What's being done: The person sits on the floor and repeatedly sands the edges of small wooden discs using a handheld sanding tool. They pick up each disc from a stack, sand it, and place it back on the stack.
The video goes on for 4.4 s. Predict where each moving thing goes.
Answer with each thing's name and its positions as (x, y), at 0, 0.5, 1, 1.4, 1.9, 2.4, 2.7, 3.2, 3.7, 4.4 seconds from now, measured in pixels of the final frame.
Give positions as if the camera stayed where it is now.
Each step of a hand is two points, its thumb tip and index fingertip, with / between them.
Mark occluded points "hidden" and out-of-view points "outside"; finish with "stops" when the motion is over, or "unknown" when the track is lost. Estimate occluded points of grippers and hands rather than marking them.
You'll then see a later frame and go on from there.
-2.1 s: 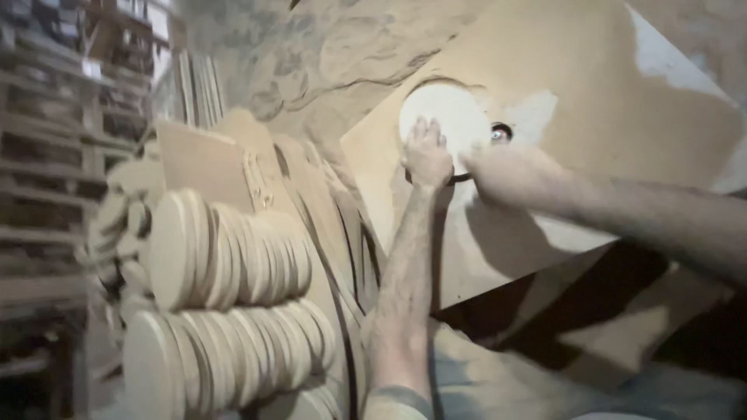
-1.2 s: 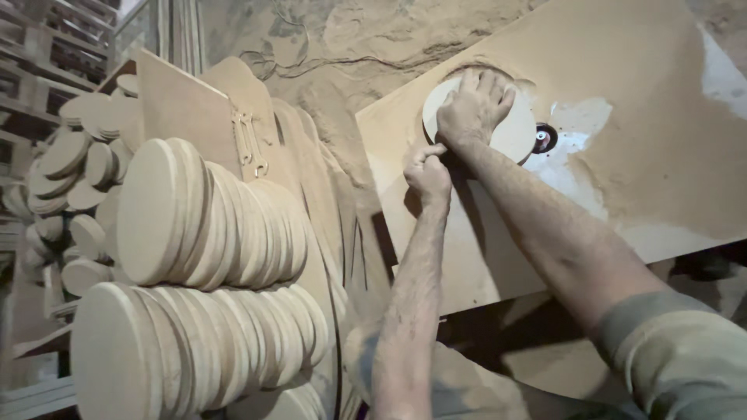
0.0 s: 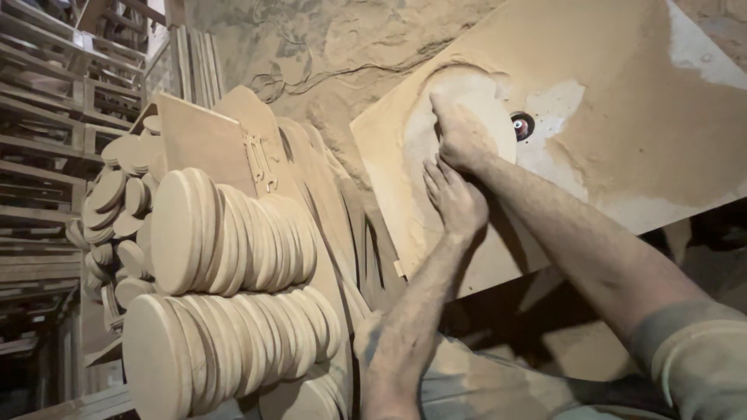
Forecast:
oval wooden disc: (476, 146) (473, 151) (482, 278) (479, 305) (466, 370) outside outside (296, 413) outside outside
left hand: (465, 180)/(436, 154) (489, 201)/(448, 165) (468, 296)/(447, 268) (449, 315)/(440, 296) (422, 419)/(421, 377) outside outside outside outside (359, 367)/(357, 344)
right hand: (441, 127)/(432, 95) (435, 136)/(423, 107) (494, 325)/(459, 281) (527, 338)/(510, 311) (518, 301)/(496, 299) (519, 345)/(501, 320) (578, 299)/(562, 273) (612, 296)/(602, 266) (609, 305)/(588, 288) (510, 328)/(470, 344)

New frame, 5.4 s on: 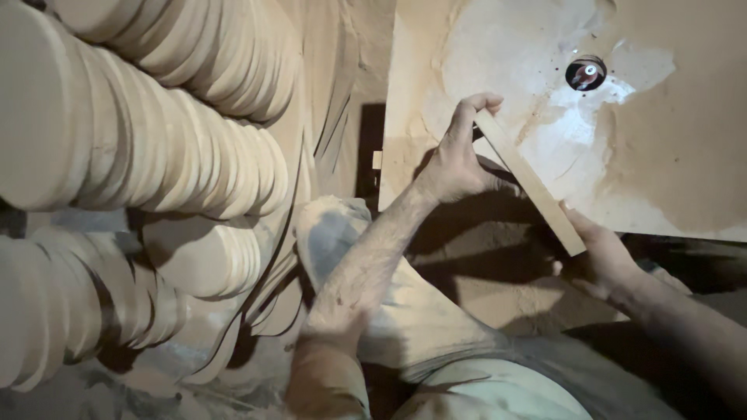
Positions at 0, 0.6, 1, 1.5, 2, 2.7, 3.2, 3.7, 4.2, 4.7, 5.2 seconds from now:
oval wooden disc: (528, 184) (572, 112) (641, 61) (676, 28) (735, 19) outside outside outside outside outside outside
left hand: (521, 191)/(493, 97) (515, 158)/(509, 72) (480, 181)/(530, 94) (493, 165)/(545, 79) (501, 161)/(553, 72) (510, 158)/(552, 68) (517, 158)/(534, 61) (526, 153)/(522, 58) (534, 144)/(505, 68) (510, 158)/(532, 66) (519, 150)/(537, 65)
right hand: (567, 207)/(535, 210) (559, 186)/(583, 143) (547, 198)/(583, 145) (536, 205)/(574, 145) (548, 202)/(579, 142) (577, 175)/(584, 131) (590, 171)/(589, 131) (573, 164)/(574, 127) (577, 175)/(570, 126) (587, 164)/(577, 123) (567, 163)/(570, 116)

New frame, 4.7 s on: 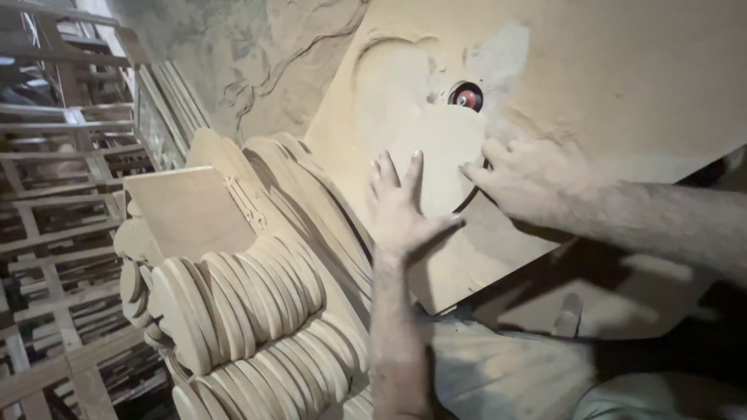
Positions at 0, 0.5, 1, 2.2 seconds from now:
oval wooden disc: (438, 161) (432, 159) (423, 148) (419, 155)
left hand: (462, 218)/(411, 153) (459, 209)/(410, 154) (459, 175)/(404, 150) (444, 181)/(419, 143)
right hand: (504, 192)/(469, 168) (497, 195)/(466, 160) (488, 195)/(455, 162) (492, 174)/(456, 147)

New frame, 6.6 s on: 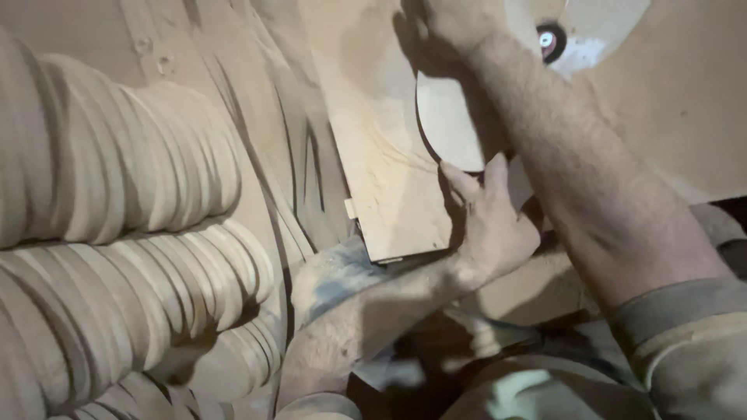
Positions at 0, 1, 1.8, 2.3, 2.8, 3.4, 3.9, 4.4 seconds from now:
oval wooden disc: (479, 93) (484, 105) (471, 94) (474, 80) (449, 67) (461, 93) (457, 97) (461, 110)
left hand: (518, 219)/(490, 153) (473, 167)/(446, 111) (453, 151)/(426, 92) (436, 135)/(422, 105) (458, 134)/(435, 101) (455, 162)/(438, 115) (470, 155)/(446, 118) (447, 169)/(444, 116)

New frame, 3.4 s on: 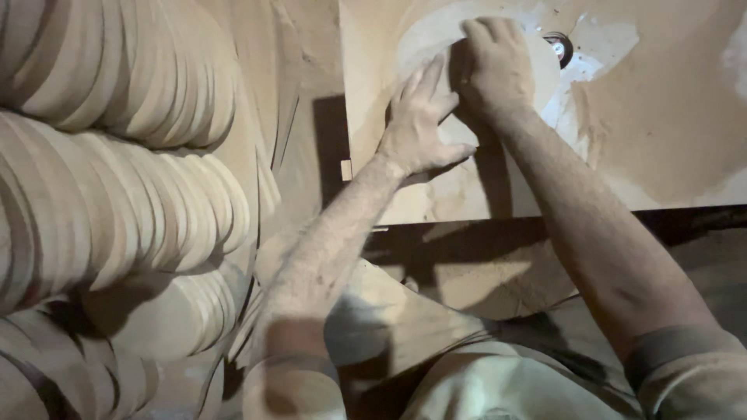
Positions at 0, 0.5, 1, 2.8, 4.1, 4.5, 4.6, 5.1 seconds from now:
oval wooden disc: (484, 82) (476, 87) (480, 99) (485, 71) (462, 66) (468, 64) (469, 57) (476, 97)
left hand: (466, 149)/(457, 99) (478, 146)/(461, 106) (456, 156)/(461, 103) (483, 123)/(451, 52) (468, 117)/(425, 39) (479, 107)/(432, 34) (475, 116)/(428, 45) (445, 171)/(426, 108)
right hand: (466, 55)/(464, 25) (481, 47)/(474, 40) (472, 52)/(468, 36) unknown

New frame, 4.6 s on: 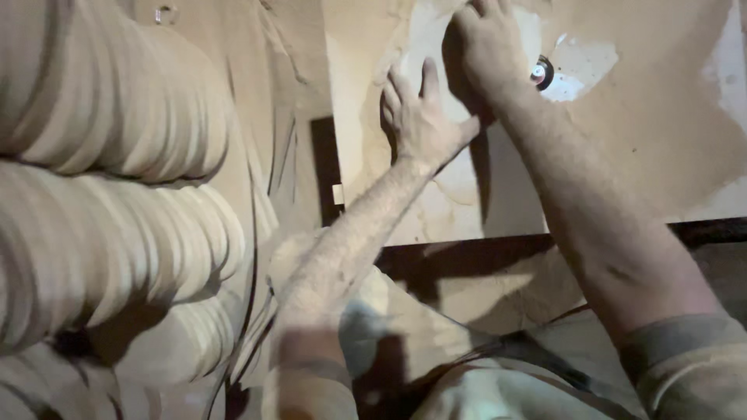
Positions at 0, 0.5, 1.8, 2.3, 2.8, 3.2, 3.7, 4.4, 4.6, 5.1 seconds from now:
oval wooden disc: (467, 68) (476, 105) (474, 63) (473, 43) (467, 33) (473, 47) (459, 64) (445, 207) (491, 237) (175, 385)
left hand: (477, 123)/(427, 59) (451, 179)/(429, 119) (466, 116)/(437, 60) (439, 122)/(431, 95) (434, 98)/(432, 87) (405, 22)/outside (417, 114)/(411, 79) (442, 248)/(448, 208) (472, 301)/(463, 265) outside/(203, 392)
right hand: (464, 36)/(462, 29) (445, 88)/(446, 79) unknown

